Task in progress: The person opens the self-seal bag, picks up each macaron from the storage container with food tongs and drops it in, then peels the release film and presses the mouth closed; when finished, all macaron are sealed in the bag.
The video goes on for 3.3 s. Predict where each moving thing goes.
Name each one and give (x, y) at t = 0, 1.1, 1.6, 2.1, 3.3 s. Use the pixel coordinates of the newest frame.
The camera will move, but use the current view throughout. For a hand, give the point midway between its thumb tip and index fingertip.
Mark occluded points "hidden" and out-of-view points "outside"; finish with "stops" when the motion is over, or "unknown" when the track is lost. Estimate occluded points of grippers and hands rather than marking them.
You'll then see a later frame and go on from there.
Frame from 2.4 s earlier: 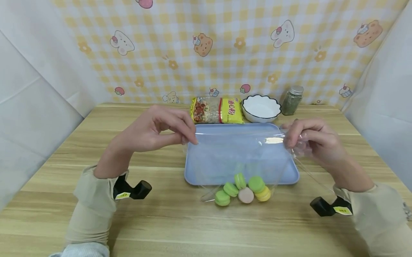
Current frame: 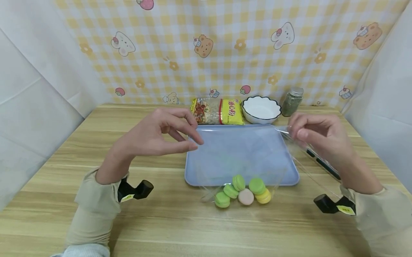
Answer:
clear self-seal bag with macarons: (240, 168) (242, 169) (245, 172) (245, 172) (163, 195)
left hand: (193, 145) (206, 131) (214, 132) (216, 134) (108, 139)
right hand: (296, 135) (302, 122) (212, 137) (223, 140) (211, 152)

